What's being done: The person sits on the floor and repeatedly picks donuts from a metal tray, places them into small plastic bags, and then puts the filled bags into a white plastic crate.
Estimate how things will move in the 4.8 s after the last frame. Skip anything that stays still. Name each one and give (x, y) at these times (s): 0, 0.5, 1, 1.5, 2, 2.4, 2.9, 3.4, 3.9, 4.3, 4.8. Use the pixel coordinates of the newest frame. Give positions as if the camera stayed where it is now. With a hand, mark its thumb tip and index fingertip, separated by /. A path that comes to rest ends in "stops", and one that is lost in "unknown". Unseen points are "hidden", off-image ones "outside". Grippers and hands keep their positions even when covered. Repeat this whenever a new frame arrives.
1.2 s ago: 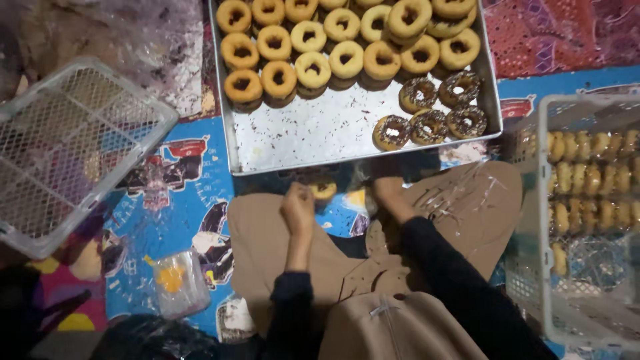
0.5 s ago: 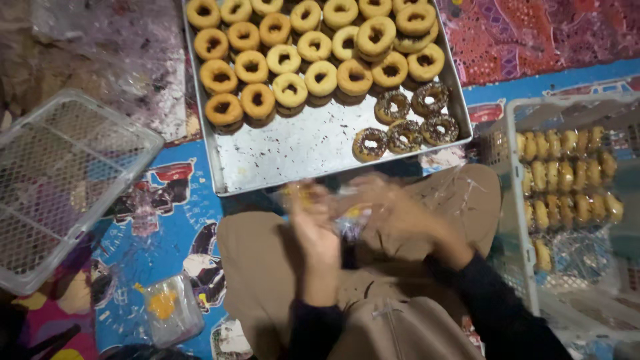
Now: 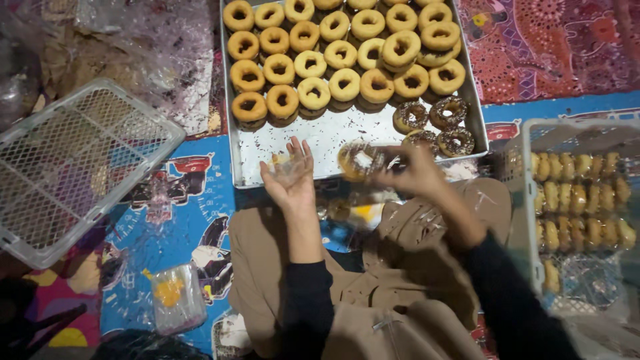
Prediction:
chocolate sprinkle donut: (359, 161) (314, 172) (307, 214) (299, 257) (292, 254) (347, 208) (330, 205) (349, 263) (583, 259) (602, 265) (602, 265)
donut wrapped in clear plastic: hidden hidden (339, 209) (339, 209) (339, 209) (331, 208) (321, 206) (347, 248) (562, 263) (588, 265) (588, 265)
donut wrapped in clear plastic: hidden hidden (314, 210) (314, 210) (314, 210) (317, 205) (313, 205) (344, 237) (553, 262) (574, 263) (574, 263)
small clear bag with yellow logo: (287, 165) (306, 175) (348, 252) (298, 254) (292, 253) (347, 208) (331, 205) (352, 262) (583, 258) (602, 265) (602, 265)
left hand: (264, 160)/(274, 154) (296, 174)/(282, 153) (350, 246)/(342, 242) (280, 208)/(284, 210) (278, 253)/(275, 257) (325, 199)/(317, 202) (303, 196)/(309, 194) (357, 283)/(334, 238) (383, 240)/(375, 212) (343, 241)/(340, 227) (358, 216)/(353, 207)
right hand: (374, 182)/(375, 152) (342, 193)/(341, 174) (368, 245)/(357, 232) (369, 232)/(358, 193) (321, 255)/(326, 249) (341, 203)/(352, 202) (318, 214)/(331, 190) (342, 278)/(341, 227) (565, 253)/(586, 249) (463, 213)/(462, 206) (368, 195)/(373, 186)

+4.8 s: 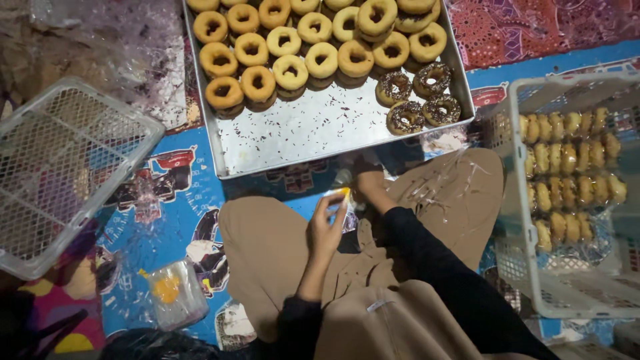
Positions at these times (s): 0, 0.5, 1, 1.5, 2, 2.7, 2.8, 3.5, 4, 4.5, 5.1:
chocolate sprinkle donut: (394, 88) (394, 88) (377, 106) (284, 168) (292, 186) (304, 213) (312, 218) (271, 217) hidden hidden hidden
chocolate sprinkle donut: (405, 118) (405, 118) (405, 118) (405, 118) (405, 118) (405, 118) (405, 118) (405, 118) (405, 118) (405, 118) (335, 139)
small clear bag with yellow logo: (343, 190) (380, 167) (276, 164) (280, 174) (343, 245) (306, 224) (310, 228) (273, 217) hidden hidden hidden
small clear bag with yellow logo: hidden hidden hidden hidden hidden hidden hidden hidden (337, 196) (351, 194) (264, 168)
left hand: (341, 205)/(336, 197) (357, 202)/(341, 178) (244, 159)/(258, 151) (293, 179)/(256, 147) (340, 237)/(332, 239) (312, 247)/(306, 248) (316, 244)/(307, 248) (263, 221)/(257, 229) (302, 182)/(290, 175) (327, 195)/(327, 178) (237, 171)/(247, 149)
right hand: (353, 181)/(356, 170) (369, 216)/(364, 181) (374, 120)/(398, 87) (324, 193)/(343, 146) (364, 236)/(351, 224) (342, 239)/(333, 229) (337, 251)/(324, 244) (292, 218)/(294, 224) (349, 182)/(350, 172) (356, 223)/(354, 188) (338, 164)/(353, 131)

